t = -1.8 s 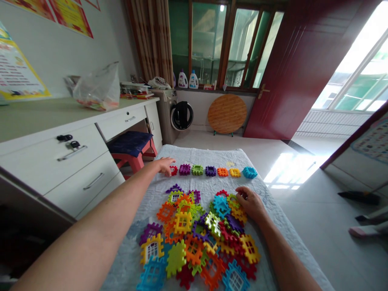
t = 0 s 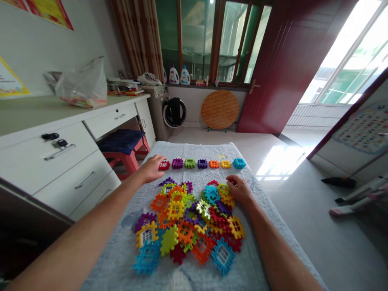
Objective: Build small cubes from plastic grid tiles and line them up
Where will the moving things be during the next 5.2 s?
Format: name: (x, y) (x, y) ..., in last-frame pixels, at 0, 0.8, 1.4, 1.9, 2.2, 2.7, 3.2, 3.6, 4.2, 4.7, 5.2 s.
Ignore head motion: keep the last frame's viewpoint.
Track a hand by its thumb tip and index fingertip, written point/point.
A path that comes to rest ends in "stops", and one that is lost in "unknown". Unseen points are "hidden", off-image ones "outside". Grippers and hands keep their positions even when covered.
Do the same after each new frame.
blue grid tile: (212, 193) (212, 193) (212, 193) (212, 193) (211, 189) (210, 190) (211, 190) (212, 187) (232, 180) (231, 180) (238, 164)
left hand: (163, 173)/(168, 160) (157, 191)/(159, 187) stops
right hand: (228, 183)/(225, 180) (223, 191)/(220, 184) (220, 192)/(216, 184) (216, 192)/(213, 189) (218, 186)/(217, 184) (215, 187)/(216, 188) (209, 192)/(211, 185) (211, 192)/(212, 181) (230, 184)/(232, 174) (231, 186)/(231, 175) (240, 171)/(237, 160)

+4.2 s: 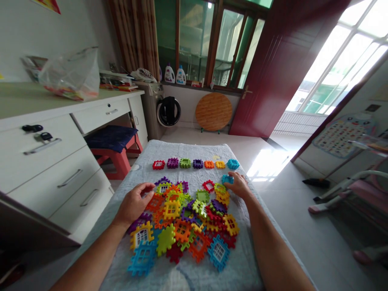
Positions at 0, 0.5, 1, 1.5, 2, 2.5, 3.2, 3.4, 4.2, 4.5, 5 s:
blue grid tile: (227, 179) (226, 179) (232, 164) stops
lime green frame tile: (219, 188) (219, 188) (219, 188) (219, 188) (219, 188) (219, 188) (221, 180) (220, 178) (221, 180) stops
left hand: (154, 192)/(154, 187) (154, 192)/(154, 187) (154, 192)/(154, 188) (155, 192)/(154, 188) (154, 192)/(154, 188) (154, 192)/(155, 188) (154, 192)/(154, 188) (154, 193)/(154, 188) (153, 192)/(153, 188) (153, 192)/(153, 188) (160, 196)/(162, 189)
right hand: (225, 183)/(227, 174) (226, 185)/(226, 174) (235, 170)/(232, 160) (237, 165)/(232, 157) (236, 166)/(231, 157) (228, 175)/(226, 168) (224, 179)/(220, 177) (224, 182)/(217, 178) (222, 184)/(221, 175) (218, 185)/(217, 179) (184, 196)/(184, 193)

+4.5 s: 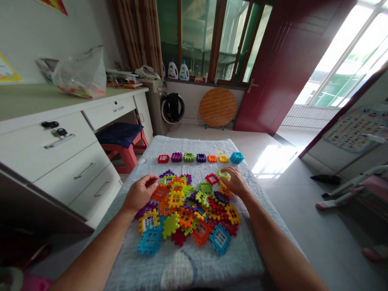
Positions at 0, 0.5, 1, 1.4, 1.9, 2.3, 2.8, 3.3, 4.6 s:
lime green frame tile: (224, 175) (222, 174) (222, 174) (222, 174) (222, 174) (222, 174) (223, 174) (214, 168) (168, 175)
lime green frame tile: hidden hidden hidden (201, 183) (209, 173) (223, 173) (223, 172) (214, 167) (169, 174)
left hand: (159, 183)/(158, 180) (165, 187)/(167, 180) (167, 193)/(170, 186) (166, 192)/(170, 186) (165, 190)/(169, 185) (166, 190)/(169, 185) (166, 190)/(169, 185) (166, 188)/(168, 182) (166, 182)/(168, 169)
right hand: (221, 178)/(219, 172) (187, 187)/(187, 184) (190, 178)/(189, 177) (201, 185)/(200, 181) (208, 178)/(207, 170) (222, 176)/(222, 168) (222, 176)/(221, 168) (213, 173)/(212, 161) (190, 182)/(189, 161)

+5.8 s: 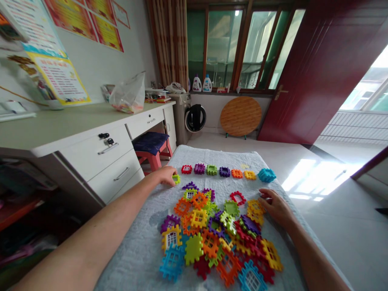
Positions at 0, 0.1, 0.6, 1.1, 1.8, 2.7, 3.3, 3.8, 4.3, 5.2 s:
lime green frame tile: (176, 179) (176, 177) (176, 167) (176, 168) stops
lime green frame tile: (176, 177) (176, 176) (176, 166) (176, 166) stops
orange grid tile: (199, 200) (199, 200) (199, 200) (199, 200) (199, 200) (192, 194) (184, 205) (186, 205) (193, 194) (194, 193)
orange grid tile: (183, 208) (183, 208) (183, 208) (183, 208) (183, 208) (183, 208) (182, 210) (182, 213) (185, 200) (184, 195)
left hand: (172, 185)/(176, 177) (172, 183)/(175, 175) (171, 172)/(178, 166) (173, 172)/(177, 167) (184, 188)/(192, 185) (190, 194)/(196, 194) (176, 211)/(188, 203) (185, 209)/(183, 197) (192, 195)/(190, 188) (187, 202)/(189, 185)
right hand: (259, 198)/(258, 192) (259, 198)/(258, 192) (258, 200)/(257, 193) (258, 199)/(257, 194) (259, 199)/(257, 193) (260, 200)/(258, 194) (260, 200)/(258, 194) (259, 201)/(257, 194) (256, 197)/(254, 189) (250, 202)/(247, 195)

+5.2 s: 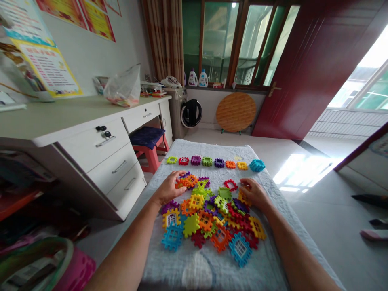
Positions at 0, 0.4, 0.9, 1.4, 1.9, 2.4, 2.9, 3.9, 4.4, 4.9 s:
orange grid tile: (191, 181) (191, 181) (194, 180) (192, 181) (189, 181) (190, 181) (190, 183) (199, 185) (228, 163) (230, 162)
orange grid tile: (181, 183) (180, 183) (192, 179) (191, 179) (188, 179) (189, 180) (190, 181) (199, 183) (228, 161) (230, 161)
left hand: (185, 188)/(186, 173) (182, 189)/(181, 176) (196, 182)/(191, 176) (192, 186)/(190, 174) (188, 187)/(188, 175) (190, 187)/(191, 174) (190, 188)/(191, 173) (200, 193)/(201, 177) (191, 176)/(189, 166) (182, 173)/(182, 168)
right hand: (241, 188)/(239, 182) (242, 188)/(239, 183) (241, 188)/(239, 183) (241, 188)/(239, 183) (241, 188)/(239, 183) (241, 188)/(239, 183) (241, 188)/(239, 183) (199, 193)/(200, 183) (229, 169)/(229, 161) (234, 168)/(232, 160)

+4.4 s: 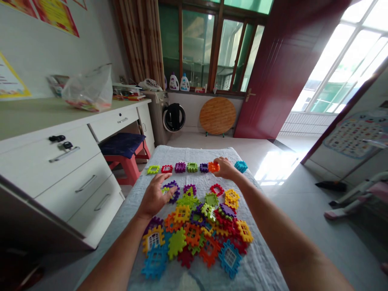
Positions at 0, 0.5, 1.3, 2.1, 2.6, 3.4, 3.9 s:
yellow grid tile: (232, 196) (232, 196) (232, 196) (232, 196) (232, 195) (235, 187) (233, 190)
left hand: (175, 186)/(172, 175) (165, 183)/(164, 177) (166, 184)/(165, 179) (168, 188)/(168, 183) stops
right hand: (214, 174)/(214, 165) (219, 171)/(216, 163) (221, 172)/(218, 162) (216, 193)/(216, 183) (232, 200)/(229, 191) (234, 193)/(232, 185) (235, 194)/(233, 196)

